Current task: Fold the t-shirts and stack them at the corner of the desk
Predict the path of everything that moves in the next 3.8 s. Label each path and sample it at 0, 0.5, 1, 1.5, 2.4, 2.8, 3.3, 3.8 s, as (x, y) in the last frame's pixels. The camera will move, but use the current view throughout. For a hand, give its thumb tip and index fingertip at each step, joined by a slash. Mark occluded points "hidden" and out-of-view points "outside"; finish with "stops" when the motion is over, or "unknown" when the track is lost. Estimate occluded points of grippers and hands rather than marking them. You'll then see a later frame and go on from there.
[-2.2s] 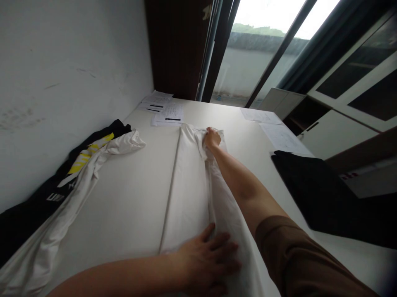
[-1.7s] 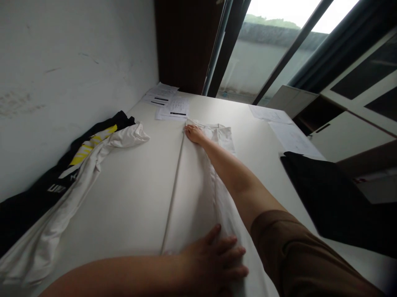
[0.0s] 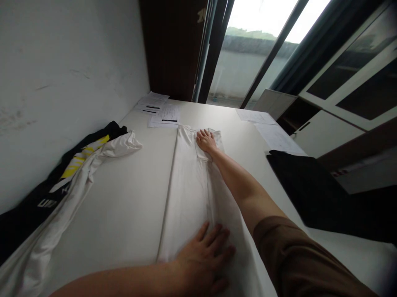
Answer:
right hand: (197, 138)/(197, 133) (207, 137)/(212, 134) (210, 136)/(212, 132) (215, 183)/(210, 172) (220, 163)/(218, 156) (247, 211)/(236, 201) outside outside

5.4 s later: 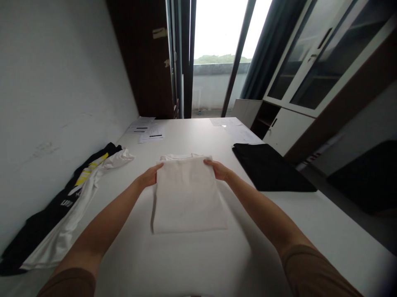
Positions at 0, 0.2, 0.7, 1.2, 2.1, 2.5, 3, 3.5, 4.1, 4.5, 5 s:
white t-shirt: (187, 194) (187, 191) (186, 184) (184, 182) stops
left hand: (165, 164)/(172, 167) (165, 158)/(172, 161) (170, 155)/(169, 154) (168, 153)/(168, 152) (188, 167)/(189, 160) (186, 160)/(184, 155) (172, 160)/(170, 156) (175, 191)/(177, 180) (162, 199)/(164, 189) (158, 207)/(159, 196) (161, 207)/(164, 203)
right hand: (202, 161)/(199, 165) (200, 156)/(196, 160) (196, 154)/(196, 151) (201, 153)/(199, 148) (188, 163)/(187, 158) (188, 161)/(189, 156) (201, 160)/(202, 154) (184, 174)/(182, 166) (215, 199)/(211, 194) (214, 203)/(210, 197) (213, 203)/(209, 202)

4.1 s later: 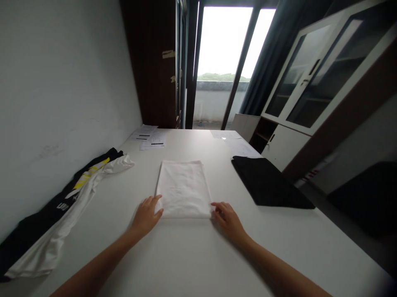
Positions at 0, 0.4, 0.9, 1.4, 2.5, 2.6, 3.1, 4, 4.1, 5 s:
white t-shirt: (184, 188) (182, 190) (182, 190) (183, 194) (185, 198) stops
left hand: (160, 207)/(162, 196) (155, 214)/(157, 203) (157, 214)/(161, 211) (158, 213)/(160, 214) (169, 216)/(171, 200) (166, 218)/(169, 202) (181, 193)/(181, 182) (169, 184)/(169, 178) (173, 189)/(173, 182) (196, 225)/(200, 205)
right hand: (212, 210)/(209, 204) (211, 214)/(207, 207) (210, 214)/(206, 212) (211, 214)/(207, 218) (194, 224)/(193, 204) (197, 227)/(194, 207) (187, 200)/(184, 188) (184, 192)/(184, 180) (181, 187)/(181, 177) (191, 179)/(191, 172)

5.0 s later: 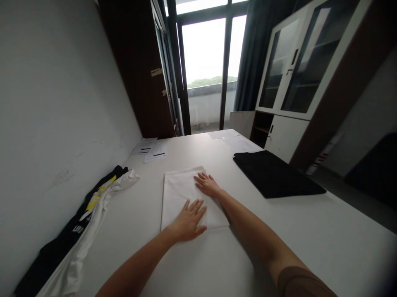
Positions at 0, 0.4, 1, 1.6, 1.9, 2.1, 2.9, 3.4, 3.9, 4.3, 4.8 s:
left hand: (207, 229)/(208, 209) (209, 228)/(209, 223) (211, 232)/(208, 226) (213, 243)/(210, 238) (215, 238)/(213, 236) (202, 220)/(204, 210) (173, 195)/(170, 187) (188, 190)/(185, 181) (182, 182)/(178, 176) (172, 185)/(169, 178) (162, 203)/(163, 195)
right hand: (196, 185)/(195, 178) (201, 185)/(200, 178) (201, 188)/(200, 181) (194, 192)/(189, 189) (196, 190)/(195, 182) (200, 186)/(200, 179) (191, 199)/(186, 191) (195, 189)/(194, 188) (193, 192)/(191, 186) (197, 186)/(198, 178) (204, 192)/(203, 184)

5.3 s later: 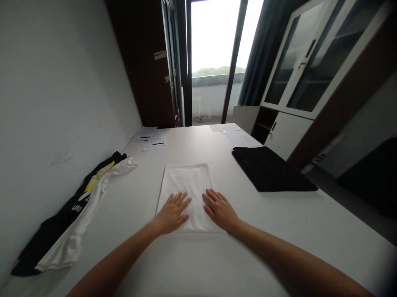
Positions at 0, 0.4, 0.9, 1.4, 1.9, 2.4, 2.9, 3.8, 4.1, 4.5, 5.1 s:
white t-shirt: (189, 196) (186, 196) (183, 199) (204, 189) (247, 166) (267, 164) (268, 168) stops
white t-shirt: (91, 203) (91, 203) (91, 203) (91, 203) (91, 203) (91, 203) (91, 203) (91, 205) (110, 202) (167, 214) (169, 211)
left hand: (187, 216)/(192, 200) (197, 237)/(202, 212) (219, 227)/(213, 222) (237, 209)/(235, 218) (279, 188)/(280, 194) (285, 190)/(288, 189) (227, 208)/(232, 198) (102, 200)/(102, 199) (135, 196)/(136, 196) (198, 200)/(198, 203) (181, 185)/(181, 177)
right hand: (205, 206)/(202, 194) (206, 199)/(204, 190) (201, 178)/(199, 170) (216, 165)/(211, 158) (247, 142)/(241, 135) (275, 143)/(275, 140) (262, 172)/(263, 167) (257, 175)/(255, 172) (242, 178)/(239, 173) (236, 181)/(234, 178) (218, 182)/(216, 176)

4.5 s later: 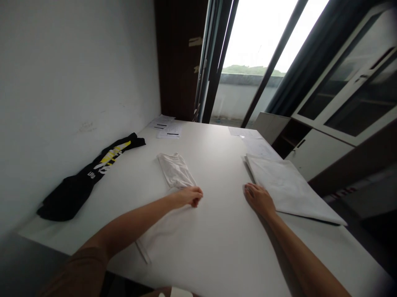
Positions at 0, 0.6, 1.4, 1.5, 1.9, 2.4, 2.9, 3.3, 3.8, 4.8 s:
white t-shirt: (174, 202) (174, 200) (184, 198) (182, 199) (188, 212) (193, 207) (197, 211) (196, 212) (197, 213) (191, 210)
left hand: (203, 198)/(202, 200) (188, 179)/(190, 172) (193, 183)/(196, 182) (194, 184)/(196, 183) (205, 198)/(204, 198) (184, 174)/(185, 170) (189, 171)/(189, 168) (191, 174)/(189, 175) (188, 170)/(186, 173) (182, 164)/(181, 165)
right hand: (247, 190)/(245, 187) (226, 186)/(225, 179) (218, 186)/(215, 179) (216, 185)/(213, 179) (208, 168)/(210, 162) (206, 167)/(206, 167) (197, 168)/(196, 168) (194, 174)/(193, 171) (198, 173)/(199, 173) (204, 164)/(205, 165)

